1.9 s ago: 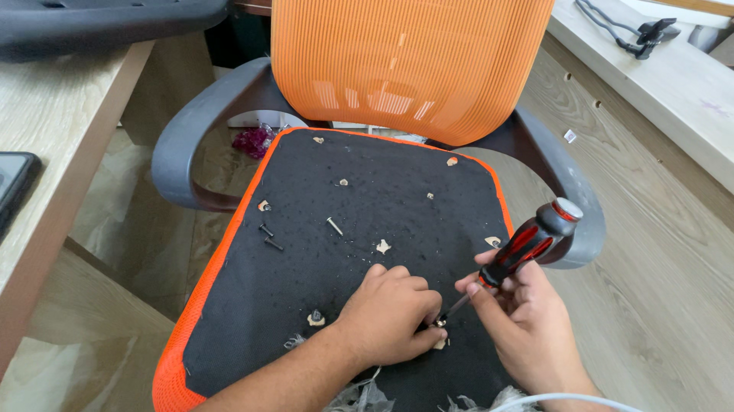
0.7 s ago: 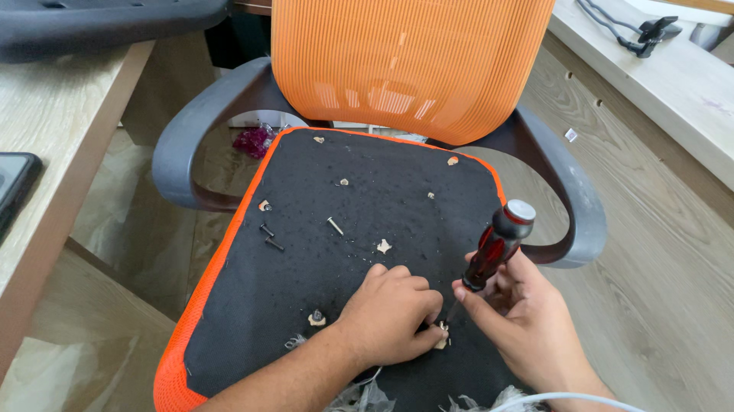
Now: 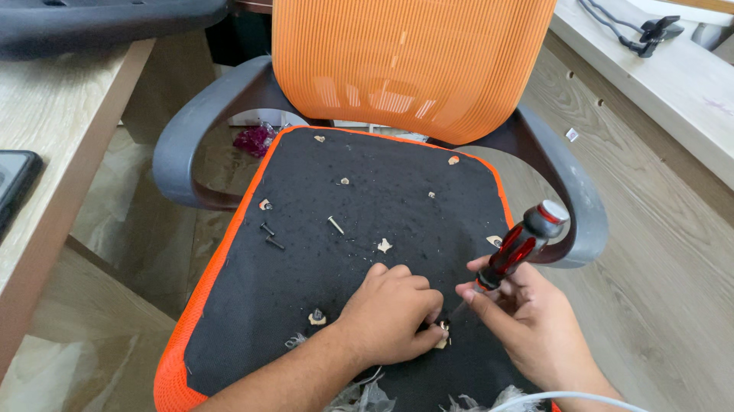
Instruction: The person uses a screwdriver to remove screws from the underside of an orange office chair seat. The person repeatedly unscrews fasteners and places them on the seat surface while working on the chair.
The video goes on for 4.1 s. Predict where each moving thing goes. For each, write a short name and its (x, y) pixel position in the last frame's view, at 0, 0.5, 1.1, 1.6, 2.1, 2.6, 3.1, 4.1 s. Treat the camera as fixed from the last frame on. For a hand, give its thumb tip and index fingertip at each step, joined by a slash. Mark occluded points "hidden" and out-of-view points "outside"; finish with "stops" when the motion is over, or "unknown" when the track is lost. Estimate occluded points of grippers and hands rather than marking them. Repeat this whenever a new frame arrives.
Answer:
red and black screwdriver: (512, 254) (524, 259) (521, 253) (508, 250) (509, 254) (510, 255) (522, 260) (527, 266)

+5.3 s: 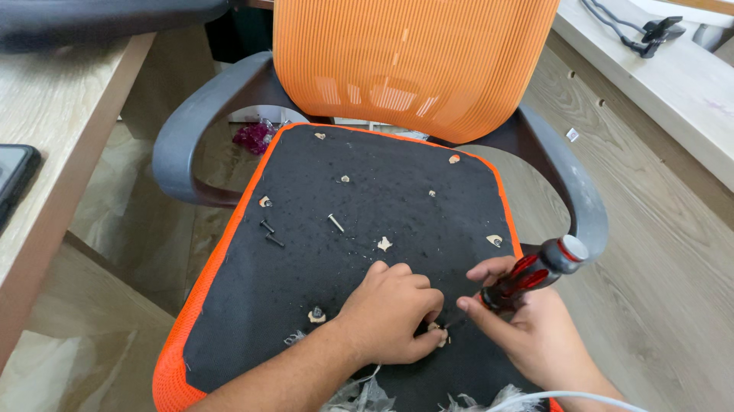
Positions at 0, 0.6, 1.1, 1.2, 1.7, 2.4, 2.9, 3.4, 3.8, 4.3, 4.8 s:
red and black screwdriver: (528, 276) (521, 265) (537, 271) (532, 270) (532, 269) (536, 275) (536, 271) (527, 261) (540, 277) (533, 267) (528, 258)
left hand: (439, 341)/(421, 329) (440, 341)/(430, 326) stops
right hand: (464, 307)/(472, 284) (486, 309)/(482, 271) (492, 292)/(494, 271) (497, 299)/(488, 264) (488, 291)/(487, 265) (490, 295)/(507, 268) (486, 293)/(495, 277) (488, 285)/(497, 271) (488, 290)/(499, 265) (485, 287)/(495, 269) (487, 284)/(490, 268)

